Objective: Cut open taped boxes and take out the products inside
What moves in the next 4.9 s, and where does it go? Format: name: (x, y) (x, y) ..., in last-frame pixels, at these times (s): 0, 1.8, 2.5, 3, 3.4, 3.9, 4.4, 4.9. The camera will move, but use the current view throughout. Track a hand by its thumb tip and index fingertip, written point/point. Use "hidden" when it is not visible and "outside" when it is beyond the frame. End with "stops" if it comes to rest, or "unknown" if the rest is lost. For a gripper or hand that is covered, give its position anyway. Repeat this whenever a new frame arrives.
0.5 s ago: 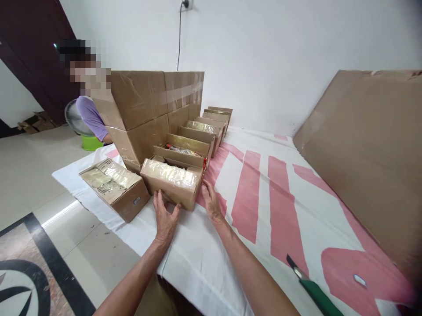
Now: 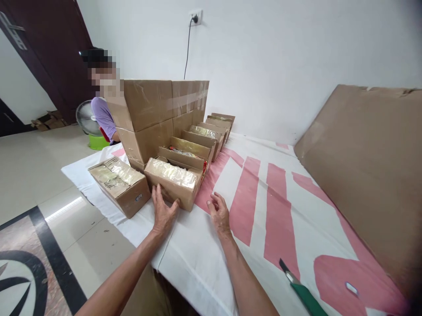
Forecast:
small taped cardboard box with torn flap edges: (121, 186) (146, 246) (244, 288) (241, 283) (226, 279) (224, 278) (238, 284) (243, 284)
green utility knife: (303, 292) (303, 292) (300, 299) (269, 276) (239, 254) (240, 256) (258, 269) (306, 291)
right hand: (208, 201)/(208, 195) (180, 310)/(188, 256) outside/(304, 296) unknown

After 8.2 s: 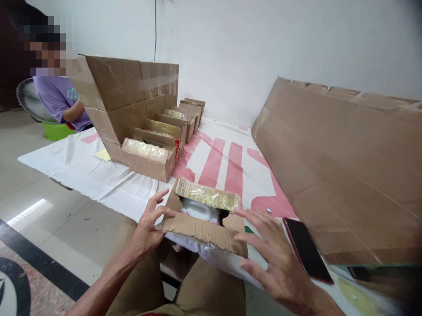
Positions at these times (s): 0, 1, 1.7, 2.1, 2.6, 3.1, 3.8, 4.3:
left hand: (172, 216)/(175, 215) (156, 196)/(165, 196) (188, 201)/(185, 203) (181, 204)/(180, 187) (183, 207)/(181, 185) (184, 206)/(181, 180) (184, 208)/(179, 184) (186, 208)/(179, 184)
right hand: (238, 244)/(235, 235) (224, 182)/(220, 182) (224, 194)/(222, 179) (214, 208)/(214, 214) (247, 223)/(243, 228) (222, 216)/(235, 227) (228, 223)/(227, 231) (248, 225)/(237, 214)

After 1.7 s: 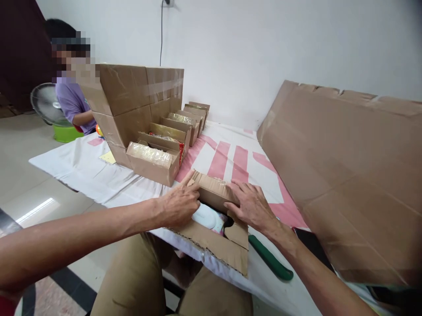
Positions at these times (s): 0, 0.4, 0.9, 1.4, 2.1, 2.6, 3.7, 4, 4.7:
small taped cardboard box with torn flap edges: (212, 224) (208, 220) (211, 225) (212, 221) (208, 222) (213, 224) (221, 235) (208, 232) (216, 220)
pink and white wet wipes pack: (210, 218) (210, 218) (210, 218) (210, 218) (210, 218) (210, 218) (211, 208) (247, 225) (96, 196)
left hand: (191, 209)/(188, 210) (184, 212)/(183, 194) (186, 215)/(184, 192) (187, 214)/(184, 187) (187, 217)/(182, 191) (189, 217)/(182, 191) (199, 225)/(184, 193) (189, 232)/(176, 195) (83, 198)/(88, 194)
right hand: (228, 202)/(226, 187) (218, 217)/(218, 224) (253, 235)/(249, 240) (226, 226)/(240, 239) (233, 234)/(232, 242) (254, 236)/(242, 224) (228, 213)/(222, 188) (270, 213)/(270, 184) (137, 241)/(134, 215)

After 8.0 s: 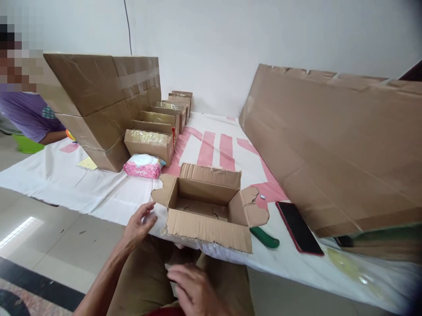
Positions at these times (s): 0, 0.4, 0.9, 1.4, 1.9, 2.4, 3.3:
small taped cardboard box with torn flap edges: (208, 209) (209, 209) (211, 205) (214, 206) (138, 177) (138, 178) (133, 175)
left hand: (156, 215)/(154, 204) (176, 225)/(170, 191) (180, 209)/(180, 195) (182, 216)/(180, 197) (104, 188)/(104, 176) (110, 192)/(101, 184) (115, 187)/(101, 180)
right hand: (179, 287)/(164, 277) (251, 241)/(260, 217) (236, 229)/(238, 206) (239, 223)/(239, 204) (163, 199)/(160, 180) (159, 202)/(163, 182) (158, 204)/(157, 189)

